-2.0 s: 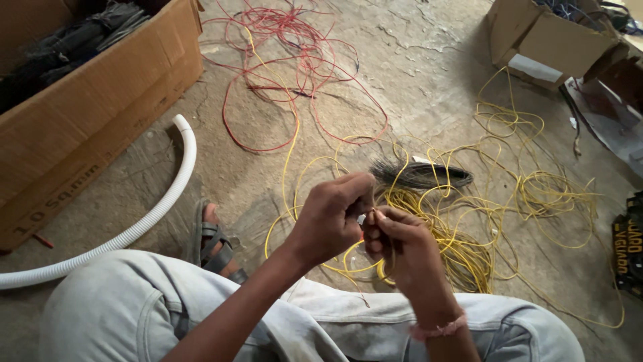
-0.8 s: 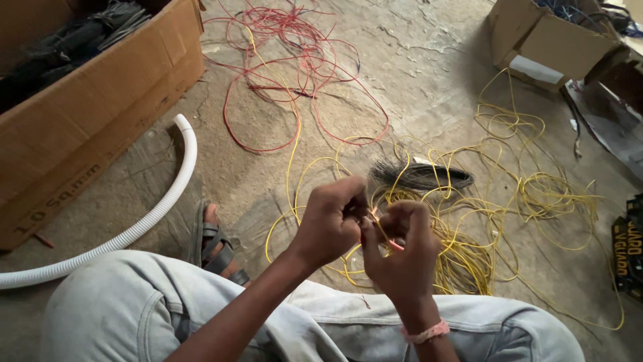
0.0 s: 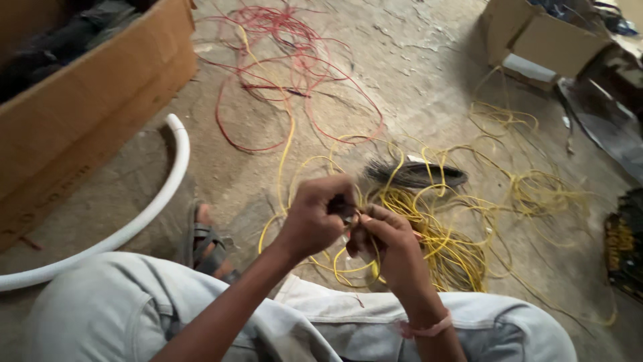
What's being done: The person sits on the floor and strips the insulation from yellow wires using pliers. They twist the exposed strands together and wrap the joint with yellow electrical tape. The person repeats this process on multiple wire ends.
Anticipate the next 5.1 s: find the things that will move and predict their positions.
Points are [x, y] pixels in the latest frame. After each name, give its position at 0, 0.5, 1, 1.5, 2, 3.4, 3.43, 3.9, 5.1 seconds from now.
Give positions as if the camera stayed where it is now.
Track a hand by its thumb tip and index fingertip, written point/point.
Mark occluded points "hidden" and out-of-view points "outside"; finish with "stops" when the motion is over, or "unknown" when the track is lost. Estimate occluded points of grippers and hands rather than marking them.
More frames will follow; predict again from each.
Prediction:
yellow electrical wire: [359, 214] [357, 208] [360, 205] [360, 207] [378, 211] [374, 225] [375, 225] [393, 224] [393, 216]
left hand: [333, 212]/[344, 207] [337, 208]/[346, 205] [330, 209]/[343, 202] [343, 210]/[344, 207] [363, 208]/[365, 207] [373, 237]/[369, 234] [373, 239]/[369, 235] [376, 236]/[372, 233] [385, 212]/[389, 219]
right hand: [364, 219]/[353, 219] [365, 210]/[364, 210] [380, 208]/[368, 201] [366, 212]/[364, 214] [394, 207]/[386, 218] [382, 227]/[380, 240] [384, 227]/[380, 240] [394, 223]/[381, 229] [402, 215]/[396, 226]

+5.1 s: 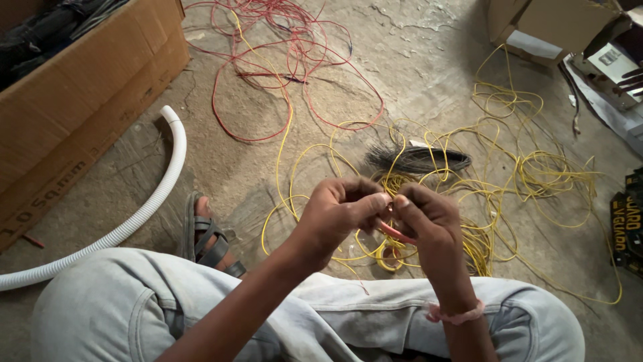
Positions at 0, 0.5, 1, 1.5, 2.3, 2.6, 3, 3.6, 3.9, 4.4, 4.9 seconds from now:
yellow electrical wire: [392, 202] [374, 196] [375, 197] [380, 197] [364, 197] [363, 197] [374, 204] [378, 204] [368, 196] [379, 208] [327, 179]
left hand: [383, 197]/[387, 205] [364, 191]/[362, 189] [368, 204]/[363, 197] [370, 205]/[372, 202] [362, 208]/[351, 193] [363, 194]/[358, 221] [367, 199]/[371, 209] [362, 217]/[369, 210] [357, 205]/[357, 194] [367, 213]/[365, 210] [333, 184]/[324, 185]
right hand: [401, 201]/[395, 212] [373, 200]/[373, 187] [382, 196]/[381, 199] [393, 192]/[388, 204] [373, 194]/[370, 205] [370, 199]/[374, 202] [381, 204]/[382, 210] [378, 201]/[369, 212] [374, 204]/[371, 196] [372, 204]/[365, 217] [391, 269]/[401, 274]

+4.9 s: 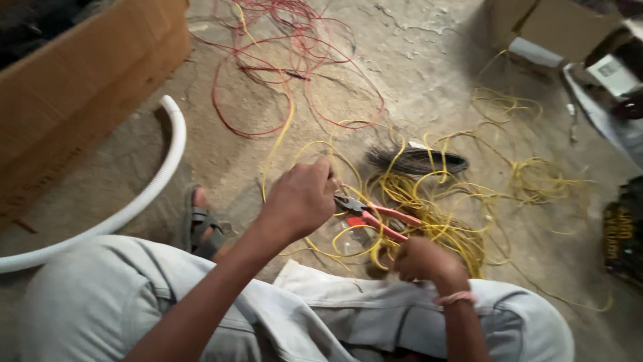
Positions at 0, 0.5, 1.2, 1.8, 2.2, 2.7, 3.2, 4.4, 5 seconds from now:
yellow electrical wire: [332, 176] [330, 171] [347, 162] [339, 162] [350, 164] [358, 175] [369, 181] [371, 184] [364, 186]
roll of yellow electrical tape: [385, 254] [391, 224] [400, 181] [360, 183] [353, 187] [359, 191] [370, 198] [403, 199] [369, 213]
left hand: [338, 181]/[328, 182] [327, 162]/[328, 182] [339, 151]/[349, 175] [331, 165]/[344, 160] [350, 187]/[350, 169] [358, 182]/[349, 176] [361, 179]/[358, 178] [372, 184]/[374, 177] [366, 190]/[362, 181]
right hand: [391, 268]/[400, 274] [376, 255]/[386, 249] [413, 221]/[402, 168] [382, 202]/[373, 185] [365, 206]/[359, 189] [376, 198]/[358, 206] [377, 202]/[362, 197] [429, 220]/[413, 192] [359, 220]/[359, 208]

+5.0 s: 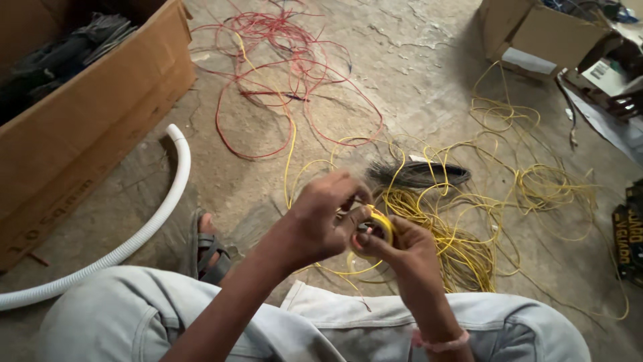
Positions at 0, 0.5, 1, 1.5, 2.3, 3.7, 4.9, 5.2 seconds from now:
roll of yellow electrical tape: [373, 232] [369, 241] [375, 215] [372, 231] [364, 233] [377, 225] [367, 232] [372, 221]
left hand: [367, 210]/[363, 201] [349, 209]/[346, 206] [361, 224]/[363, 216] [358, 217]/[351, 214] [351, 218]/[347, 213] [360, 209]/[354, 207] [355, 219]/[351, 211] [359, 217]/[348, 210]
right hand: [362, 239]/[362, 227] [376, 232]/[380, 232] [361, 257]/[367, 228] [380, 230]/[397, 229] [349, 244]/[351, 229] [377, 219]/[403, 223] [356, 247]/[360, 226] [385, 221]/[413, 205]

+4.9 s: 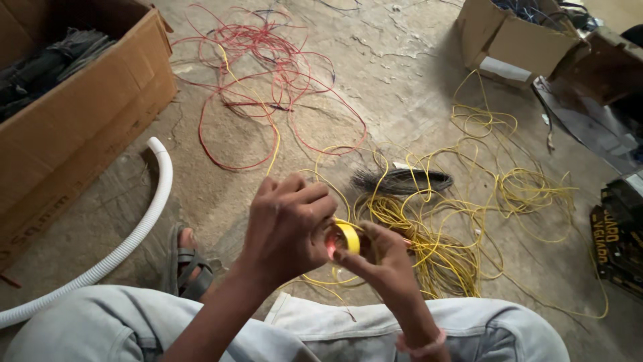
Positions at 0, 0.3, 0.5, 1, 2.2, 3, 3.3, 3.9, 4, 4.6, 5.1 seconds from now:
yellow electrical wire: [337, 220] [334, 214] [341, 218] [343, 223] [335, 222] [346, 215] [346, 233] [344, 238] [344, 235] [363, 232] [338, 240]
roll of yellow electrical tape: [344, 240] [346, 230] [349, 228] [359, 241] [338, 236] [355, 216] [353, 247] [351, 260] [353, 255] [360, 248] [318, 206]
left hand: [327, 229]/[323, 222] [333, 226]/[322, 220] [333, 227]/[323, 228] [339, 230]/[331, 225] [328, 223]/[323, 220] [336, 240]/[338, 231] [333, 238]/[332, 227] [344, 251]/[337, 238] [349, 253]/[336, 241] [371, 286]/[367, 232] [337, 205]/[316, 222]
right hand: [333, 256]/[336, 235] [358, 229]/[386, 211] [355, 236]/[366, 223] [363, 236]/[357, 226] [347, 236]/[351, 231] [359, 251]/[352, 221] [352, 253]/[343, 247] [360, 241]/[353, 239] [357, 247]/[353, 240] [364, 237]/[355, 230] [343, 244]/[342, 245]

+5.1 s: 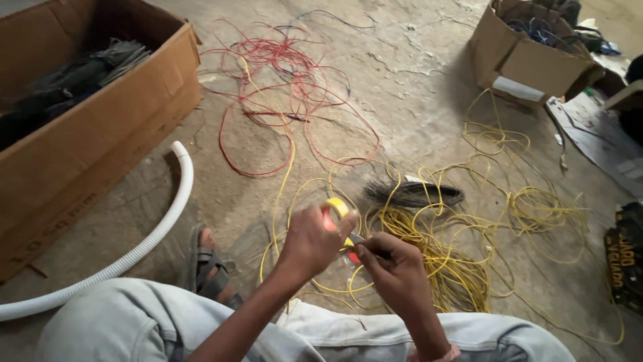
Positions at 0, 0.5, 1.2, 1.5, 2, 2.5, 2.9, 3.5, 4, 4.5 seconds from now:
yellow electrical wire: [354, 247] [356, 240] [358, 245] [362, 242] [360, 242] [350, 250] [360, 236] [360, 236] [362, 241] [362, 234]
roll of yellow electrical tape: [337, 213] [348, 260] [347, 246] [350, 263] [354, 236] [347, 272] [374, 244] [350, 211] [355, 268] [348, 215]
left hand: [355, 213]/[334, 229] [353, 220]/[356, 233] [352, 225]/[321, 236] [359, 213]/[356, 243] [371, 227]/[355, 248] [343, 231]/[330, 247] [360, 229]/[360, 228] [360, 204]/[353, 239] [362, 226]/[356, 236] [360, 219]/[356, 237]
right hand: [359, 251]/[358, 252] [366, 248]/[361, 241] [363, 250]/[366, 244] [370, 248]/[365, 239] [360, 261]/[353, 262] [365, 258]/[358, 245] [367, 260]/[359, 241] [375, 250]/[365, 240] [376, 251]/[366, 235] [376, 244]/[367, 234]

